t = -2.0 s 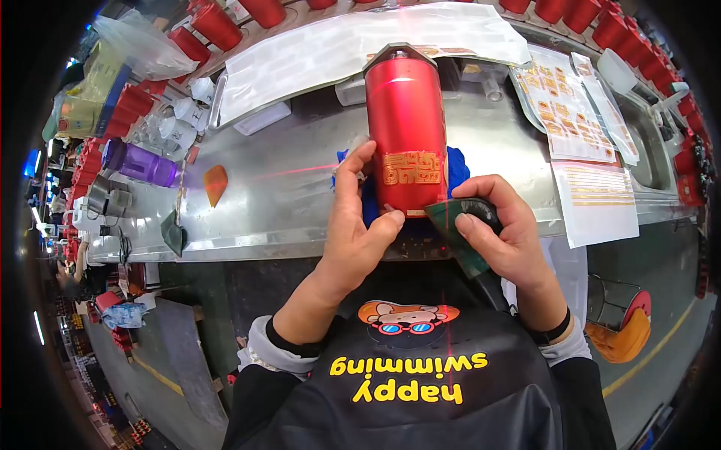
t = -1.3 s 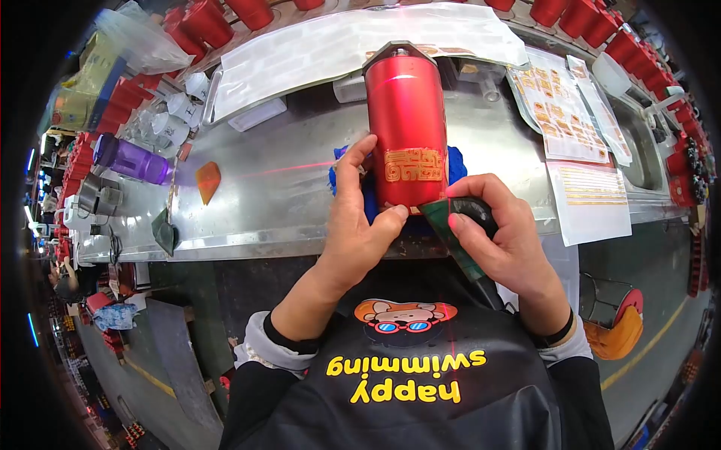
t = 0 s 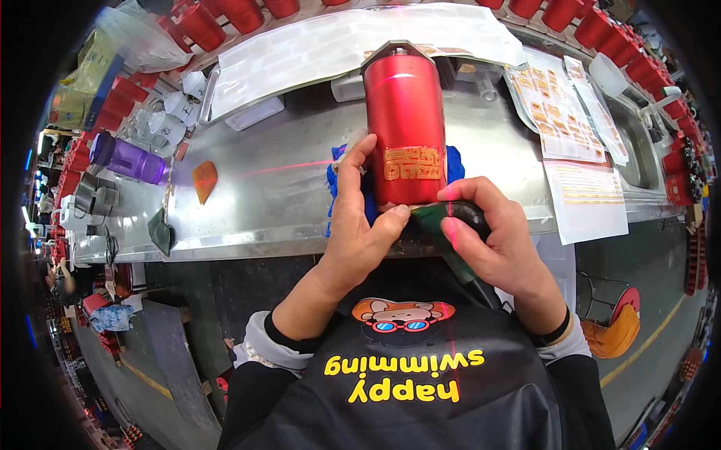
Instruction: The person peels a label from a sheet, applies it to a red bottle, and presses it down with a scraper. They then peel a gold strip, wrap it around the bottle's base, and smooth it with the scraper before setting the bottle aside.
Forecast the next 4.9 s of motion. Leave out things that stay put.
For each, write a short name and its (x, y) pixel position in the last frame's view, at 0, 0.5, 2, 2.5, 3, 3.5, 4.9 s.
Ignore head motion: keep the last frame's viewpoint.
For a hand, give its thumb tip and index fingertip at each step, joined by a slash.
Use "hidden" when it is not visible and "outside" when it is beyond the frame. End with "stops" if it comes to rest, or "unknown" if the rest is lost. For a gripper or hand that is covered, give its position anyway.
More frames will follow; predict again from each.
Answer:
dark green scraper: (449, 231) (458, 228) (452, 215) (463, 226) (453, 228) (471, 222) (470, 199)
left hand: (398, 210)/(372, 137) (401, 211)/(373, 136) (408, 205)/(372, 136) (401, 205)/(371, 137) (397, 206)/(372, 136) (407, 196)/(370, 134) (393, 203)/(369, 139)
right hand: (451, 222)/(448, 196) (456, 218)/(456, 195) (466, 236)/(463, 217) (465, 218)/(461, 196) (455, 221)/(453, 197) (471, 215)/(469, 191) (475, 209)/(459, 176)

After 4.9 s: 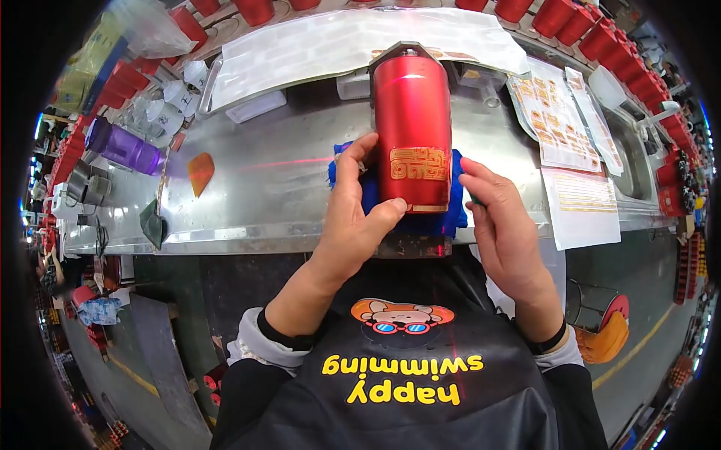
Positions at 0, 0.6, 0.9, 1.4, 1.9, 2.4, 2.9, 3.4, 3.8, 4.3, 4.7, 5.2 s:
dark green scraper: (475, 201) (470, 215) (467, 222) (461, 235) (453, 236) (458, 234) (447, 235) (456, 232) (459, 232) (461, 234) (470, 228) (474, 224)
left hand: (400, 202)/(376, 138) (397, 197)/(375, 141) (390, 195)/(369, 158) (407, 198)/(375, 152) (406, 199)/(374, 153) (391, 199)/(367, 160) (405, 201)/(374, 157) (389, 217)/(390, 211) (389, 216)/(391, 209) (384, 213)/(385, 204) (401, 215)/(392, 183) (403, 221)/(420, 191)
right hand: (479, 212)/(466, 179) (466, 216)/(445, 185) (468, 219)/(445, 185) (471, 230)/(456, 198) (460, 226)/(444, 197) (463, 223)/(449, 197) (454, 224)/(437, 198) (466, 222)/(450, 195) (468, 221)/(453, 195) (470, 223)/(460, 196) (475, 221)/(475, 191) (480, 218)/(480, 193)

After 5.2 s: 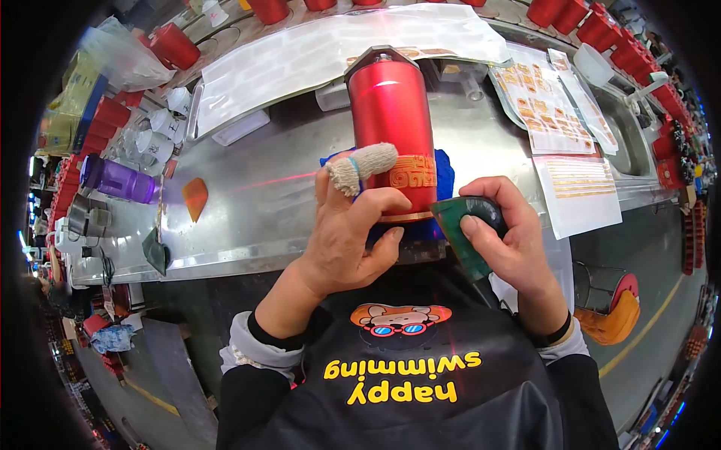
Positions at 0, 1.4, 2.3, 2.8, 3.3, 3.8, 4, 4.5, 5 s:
red bottle with gold labels: (393, 136) (397, 132) (402, 131) (407, 130) (401, 138) stops
left hand: (391, 231)/(402, 200) (397, 228)/(417, 216) (408, 217)/(403, 197) (402, 217)/(402, 201) (403, 213)/(394, 186) (402, 213)/(389, 187) (399, 213)/(385, 189) (392, 222)/(371, 203) (398, 222)/(386, 205)
right hand: (467, 221)/(465, 195) (463, 226)/(461, 201) (463, 230)/(460, 203) (464, 231)/(462, 204) (454, 229)/(449, 203) (457, 228)/(452, 203) (460, 227)/(455, 202) stops

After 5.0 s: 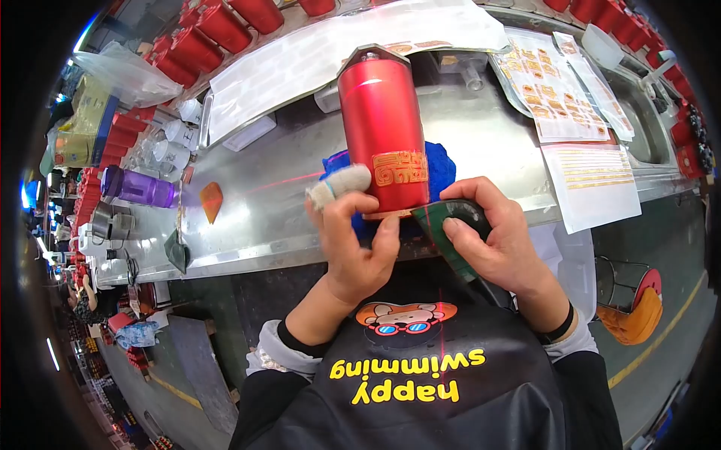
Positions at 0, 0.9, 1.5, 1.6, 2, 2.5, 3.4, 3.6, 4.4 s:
dark green scraper: (448, 228) (466, 209) (406, 225) (404, 228) (407, 226) (410, 229) (421, 228) (440, 224) (403, 240)
left hand: (389, 219)/(372, 203) (383, 244)/(390, 240) (386, 211)/(372, 157) (388, 212)/(359, 161) (397, 215)/(355, 155) (399, 209)/(359, 144) (408, 213)/(375, 146) (406, 217)/(361, 148) (401, 208)/(361, 139)
right hand: (451, 224)/(448, 197) (464, 219)/(460, 194) (426, 244)/(419, 233) (425, 245)/(417, 233) (428, 238)/(422, 232) (429, 237)/(429, 235) (440, 238)/(432, 228) (454, 235)/(444, 221) (427, 235)/(424, 230)

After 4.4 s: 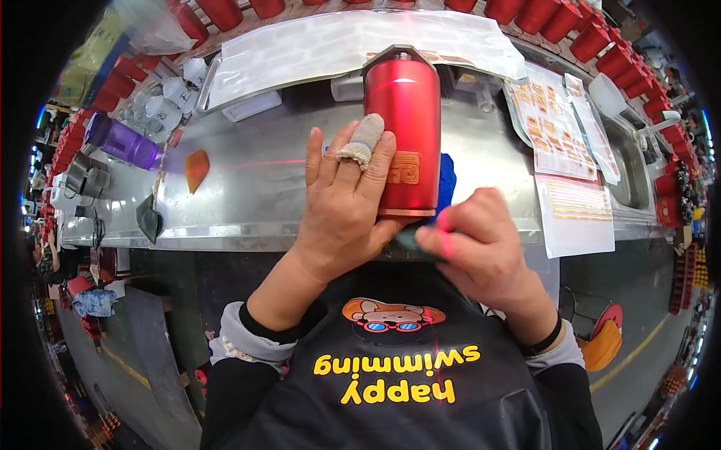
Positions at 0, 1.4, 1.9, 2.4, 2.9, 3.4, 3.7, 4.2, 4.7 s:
dark green scraper: (415, 240) (426, 231) (448, 236) (406, 241) (454, 121) (524, 136) (467, 106) hidden hidden
left hand: (409, 209)/(389, 133) (412, 212)/(384, 140) (401, 212)/(377, 139) (399, 213)/(384, 140) (409, 217)/(370, 134) (419, 217)/(393, 126) (417, 215)/(380, 120) (412, 221)/(382, 140) (413, 223)/(391, 148)
right hand: (437, 238)/(438, 233) (440, 239)/(441, 233) (451, 245)/(450, 230) (429, 249)/(427, 240) (444, 140)/(450, 125) (508, 150)/(510, 124) (465, 123)/(468, 102) (594, 105)/(580, 98) (525, 47)/(516, 41)

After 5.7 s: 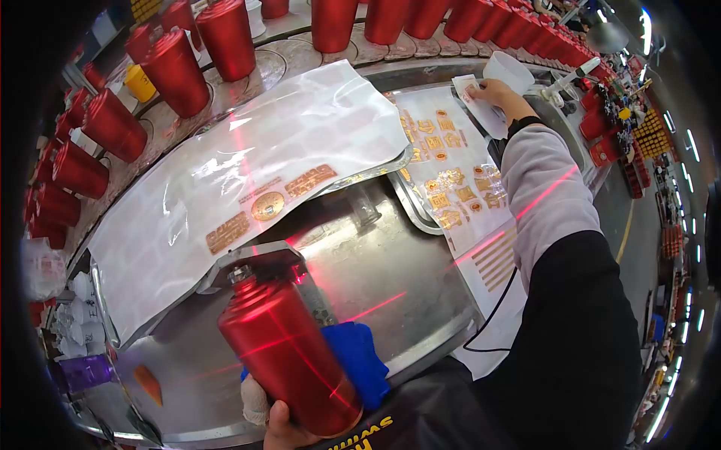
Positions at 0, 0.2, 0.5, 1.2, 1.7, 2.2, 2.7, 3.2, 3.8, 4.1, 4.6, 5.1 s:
red bottle with gold labels: (290, 353) (289, 355) (290, 355) (289, 356) (287, 355) (284, 354) (257, 351) (301, 363) (299, 363) (299, 364) (293, 362) (293, 362)
left hand: (273, 404)/(300, 357) (271, 401)/(298, 354) (271, 399)/(298, 350) (267, 400)/(294, 350) (266, 409)/(287, 355) (275, 402)/(277, 357) (235, 416)/(219, 365) (335, 424)/(262, 397) (333, 420)/(256, 389) (332, 422)/(258, 388) (325, 419)/(249, 388) (329, 419)/(248, 381)
right hand: (465, 95)/(480, 88) (466, 92)/(482, 88) (475, 92)/(485, 91) (479, 90)/(482, 89) (491, 91)/(492, 89) (530, 121)/(521, 114) (580, 207)/(586, 208) (571, 268)/(564, 257) (580, 252)/(576, 250) (577, 267)/(573, 267) (571, 278)/(572, 272) (571, 279)/(568, 280)

